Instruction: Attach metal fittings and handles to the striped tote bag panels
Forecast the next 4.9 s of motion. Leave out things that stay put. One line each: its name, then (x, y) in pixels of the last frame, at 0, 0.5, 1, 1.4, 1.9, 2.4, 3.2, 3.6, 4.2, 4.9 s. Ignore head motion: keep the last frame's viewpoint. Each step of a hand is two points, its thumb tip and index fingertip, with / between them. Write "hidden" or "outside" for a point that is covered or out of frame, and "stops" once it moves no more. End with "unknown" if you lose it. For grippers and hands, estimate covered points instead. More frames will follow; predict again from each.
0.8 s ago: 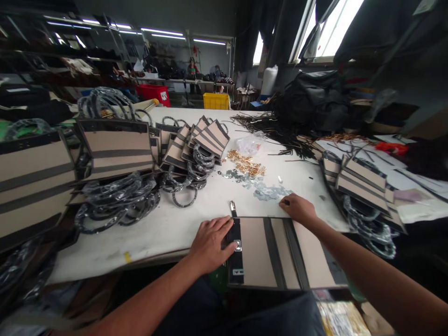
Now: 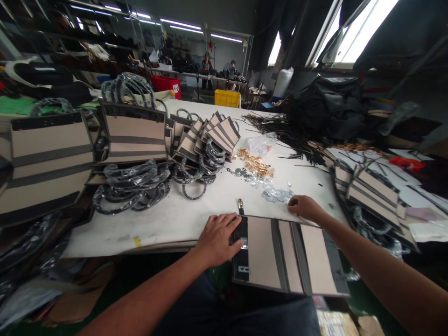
flat metal tool with beige wrapped handle: hidden hidden hidden hidden hidden (277, 196) (272, 205) (255, 203) (264, 207) (258, 203)
small silver metal backing plate: (291, 203) (244, 221) (243, 221) (241, 217) (243, 220) (246, 222) (245, 219) stops
left hand: (243, 242)/(243, 219) (244, 242)/(243, 219) (244, 241)/(242, 218) (239, 222)/(237, 210) (244, 221)/(240, 223) (244, 220)/(238, 223) (243, 220)/(237, 223) (243, 221)/(237, 223) (243, 220)/(237, 224) (241, 217)/(236, 224)
right hand: (291, 209)/(289, 209) (251, 220)/(246, 221) (249, 221)/(243, 222) (249, 221)/(246, 221) (249, 221)/(247, 220) (262, 196)/(266, 206) (258, 199)/(263, 215) (263, 189)/(268, 208) (251, 201)/(257, 218) (245, 200)/(252, 216)

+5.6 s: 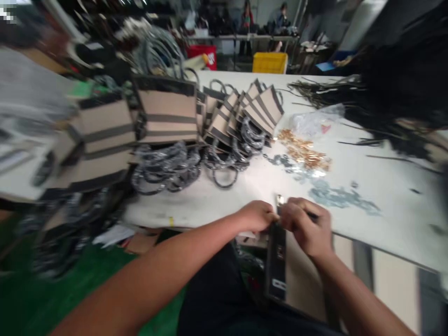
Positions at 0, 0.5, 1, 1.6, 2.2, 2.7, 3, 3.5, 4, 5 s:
black bag panel with striped beige lining, handles and gold clasps: (336, 280) (358, 323) outside outside outside (317, 261) (305, 246) (304, 243) (305, 243) (295, 236)
flat metal tool with beige wrapped handle: (310, 216) hidden hidden hidden hidden (369, 290) (367, 281) outside (312, 328) (311, 238)

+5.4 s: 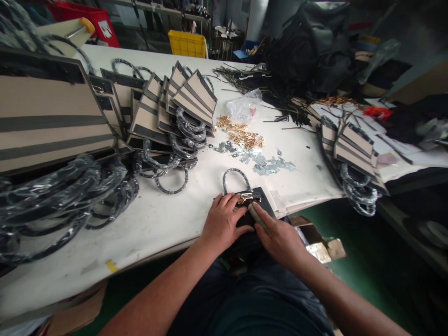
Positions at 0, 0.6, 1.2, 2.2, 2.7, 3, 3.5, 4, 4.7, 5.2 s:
black bag panel with striped beige lining, handles and gold clasps: (249, 219) (248, 219) (247, 217) (247, 219) (246, 217) (246, 215) (252, 219) (253, 211) (252, 207) (259, 216)
flat metal tool with beige wrapped handle: (256, 215) (254, 212) (252, 212) (252, 212) (252, 212) (252, 212) (251, 190) (258, 191) (276, 181) (300, 188)
left hand: (252, 227)/(247, 208) (253, 230)/(246, 210) (251, 228)/(245, 212) (251, 229)/(246, 212) (250, 228)/(246, 210) (251, 227)/(246, 214) (247, 224)/(239, 221) (250, 218)/(240, 218) (243, 211)/(239, 214) (225, 207)/(231, 212)
right hand: (259, 225)/(253, 203) (257, 222)/(254, 204) (255, 222)/(254, 204) (254, 222)/(254, 203) (253, 222)/(254, 202) (254, 223)/(255, 203) (250, 197)/(253, 190) (255, 197)/(257, 191) (265, 186)/(263, 184) (285, 197)/(275, 190)

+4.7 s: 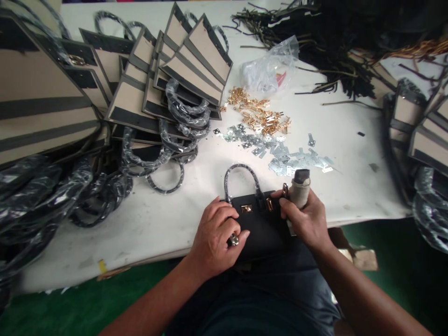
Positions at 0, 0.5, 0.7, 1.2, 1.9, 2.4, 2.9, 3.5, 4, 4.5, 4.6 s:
black bag panel with striped beige lining, handles and gold clasps: (258, 227) (262, 254) (284, 291) (276, 263) (268, 239) (265, 236) (264, 241) stops
flat metal tool with beige wrapped handle: (299, 194) (339, 217) (378, 239) (322, 208) (283, 194) (256, 182) (254, 184) (251, 184) stops
left hand: (244, 230)/(238, 237) (210, 245)/(221, 245) (221, 295)/(234, 270) (246, 235)/(250, 227) (245, 223)/(254, 220) (256, 233)/(252, 216) (254, 235)/(252, 216) (254, 233)/(252, 215) (246, 226)/(252, 217) (246, 220)/(250, 215) (246, 219)/(251, 214)
right hand: (280, 199)/(278, 193) (308, 226)/(295, 211) (339, 253)/(321, 232) (314, 230)/(303, 217) (293, 173)/(288, 177) (248, 152)/(252, 154) (244, 156)/(245, 156) (241, 158)/(244, 156) stops

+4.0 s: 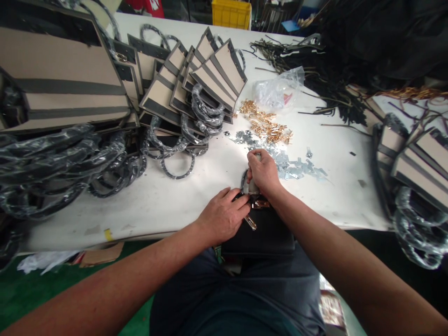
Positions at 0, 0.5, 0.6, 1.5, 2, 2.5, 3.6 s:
flat metal tool with beige wrapped handle: (252, 179) (252, 178) (252, 179) (252, 177) (250, 177) (346, 189) outside
right hand: (248, 155)/(248, 155) (248, 156)/(248, 156) (248, 157)/(248, 156) (249, 158)/(248, 157) (247, 160)/(246, 159) (336, 158)/(329, 149) outside

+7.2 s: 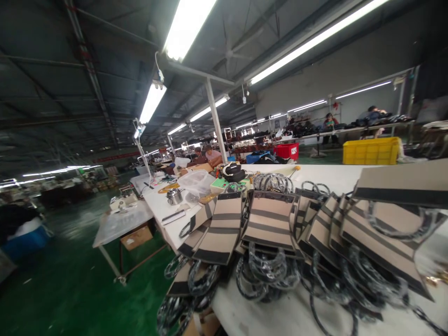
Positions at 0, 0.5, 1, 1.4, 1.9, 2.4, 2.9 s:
left hand: (275, 281)/(300, 273) (360, 294)/outside outside unknown

